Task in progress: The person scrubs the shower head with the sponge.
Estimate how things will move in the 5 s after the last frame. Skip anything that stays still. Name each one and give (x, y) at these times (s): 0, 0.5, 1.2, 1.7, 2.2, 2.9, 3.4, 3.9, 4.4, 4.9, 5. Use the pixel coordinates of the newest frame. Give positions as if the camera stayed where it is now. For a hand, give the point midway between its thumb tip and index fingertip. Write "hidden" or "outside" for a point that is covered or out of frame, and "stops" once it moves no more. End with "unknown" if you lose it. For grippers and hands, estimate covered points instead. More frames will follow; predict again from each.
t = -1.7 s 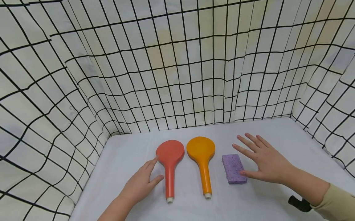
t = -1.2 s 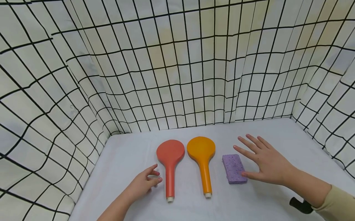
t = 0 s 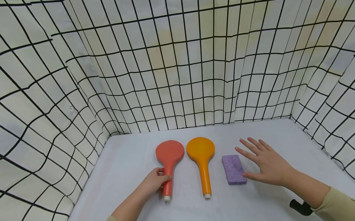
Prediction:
coral red shower head: (169, 160) (169, 160) (164, 149) (163, 148) (164, 146) (166, 146) (166, 145) (167, 145) (170, 145) (179, 145) (182, 146)
purple sponge: (234, 169) (234, 169) (234, 169) (234, 169) (234, 169) (233, 168) (233, 166) (235, 158) (231, 141) (207, 129) (201, 127)
left hand: (162, 173) (162, 170) (159, 162) (159, 161) (160, 160) (162, 159) unknown
right hand: (232, 161) (231, 161) (233, 162) (231, 163) (228, 167) (224, 167) (225, 167) (228, 158) (225, 143) (200, 131) (195, 129)

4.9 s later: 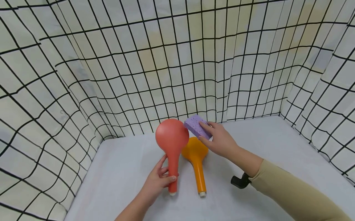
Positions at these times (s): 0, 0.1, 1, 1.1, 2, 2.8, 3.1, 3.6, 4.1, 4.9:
coral red shower head: (172, 145) (175, 146) (173, 143) (171, 142) (175, 142) (171, 140) (171, 139) (178, 141) (183, 145) (182, 145)
purple sponge: (199, 128) (193, 126) (177, 141) (180, 144) (188, 121) (188, 141) (189, 146) (198, 121) (194, 117) (183, 145)
right hand: (192, 130) (188, 129) (173, 146) (175, 149) (183, 125) (184, 146) (185, 152) (193, 123) (190, 120) (179, 152)

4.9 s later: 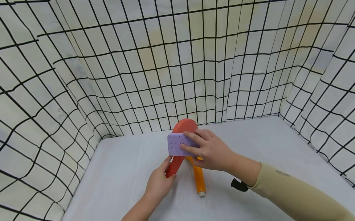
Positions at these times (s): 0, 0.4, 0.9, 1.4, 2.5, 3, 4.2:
coral red shower head: (182, 144) (183, 144) (185, 144) (182, 139) (169, 129) (169, 128) (162, 136)
purple sponge: (183, 145) (186, 147) (196, 118) (200, 119) (189, 146) (191, 157) (200, 147)
left hand: (167, 163) (169, 163) (170, 161) (168, 159) (164, 149) (164, 147) (163, 151)
right hand: (179, 152) (184, 152) (193, 120) (197, 119) (185, 148) (186, 159) (195, 148)

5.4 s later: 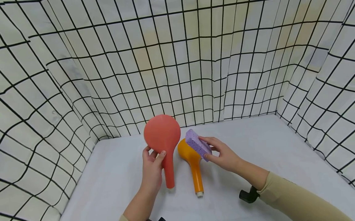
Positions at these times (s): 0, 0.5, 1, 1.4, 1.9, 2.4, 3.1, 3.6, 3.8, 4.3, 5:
coral red shower head: (164, 142) (166, 147) (171, 142) (172, 141) (170, 139) (164, 135) (165, 135) (166, 135) (164, 136) (161, 135) (155, 143)
purple sponge: (199, 145) (196, 144) (197, 142) (192, 139) (187, 148) (190, 168) (186, 142) (181, 149) (182, 162) (188, 171) (193, 156)
left hand: (153, 145) (147, 143) (151, 141) (151, 138) (148, 135) (141, 132) (143, 132) (145, 132) (142, 133) (138, 134) (136, 136)
right hand: (194, 146) (193, 146) (193, 145) (188, 143) (184, 154) (187, 172) (183, 148) (178, 155) (181, 166) (186, 175) (191, 162)

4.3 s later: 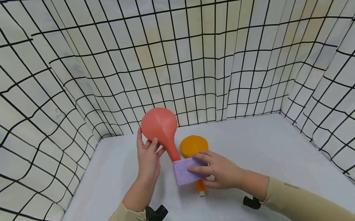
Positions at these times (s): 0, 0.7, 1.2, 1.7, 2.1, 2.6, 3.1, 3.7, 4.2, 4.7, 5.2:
coral red shower head: (164, 134) (158, 142) (162, 145) (161, 147) (159, 148) (161, 144) (162, 143) (165, 143) (163, 142) (161, 142) (159, 138)
purple sponge: (190, 171) (196, 155) (197, 151) (197, 149) (201, 147) (202, 146) (204, 145) (207, 145) (211, 144) stops
left hand: (141, 133) (138, 135) (144, 134) (147, 134) (149, 136) (145, 138) (149, 139) (154, 140) (154, 142) (150, 144) (147, 141)
right hand: (188, 175) (193, 161) (194, 156) (194, 153) (196, 152) (198, 151) (200, 151) (203, 150) (206, 149) stops

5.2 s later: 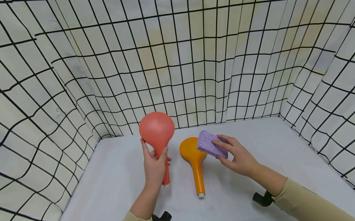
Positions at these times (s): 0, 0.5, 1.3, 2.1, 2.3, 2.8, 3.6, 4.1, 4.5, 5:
coral red shower head: (159, 139) (158, 137) (152, 137) (158, 136) (159, 137) (171, 140) (179, 143) (184, 147) (181, 145) (176, 144)
purple sponge: (212, 145) (212, 144) (215, 144) (214, 144) (213, 145) (212, 144) (201, 126) (189, 126) (184, 140) (192, 144)
left hand: (147, 142) (149, 141) (151, 140) (146, 140) (144, 140) (157, 144) (164, 148) (171, 150) (167, 149) (162, 149)
right hand: (207, 150) (208, 150) (210, 148) (209, 149) (209, 150) (207, 148) (195, 132) (184, 133) (181, 146) (188, 151)

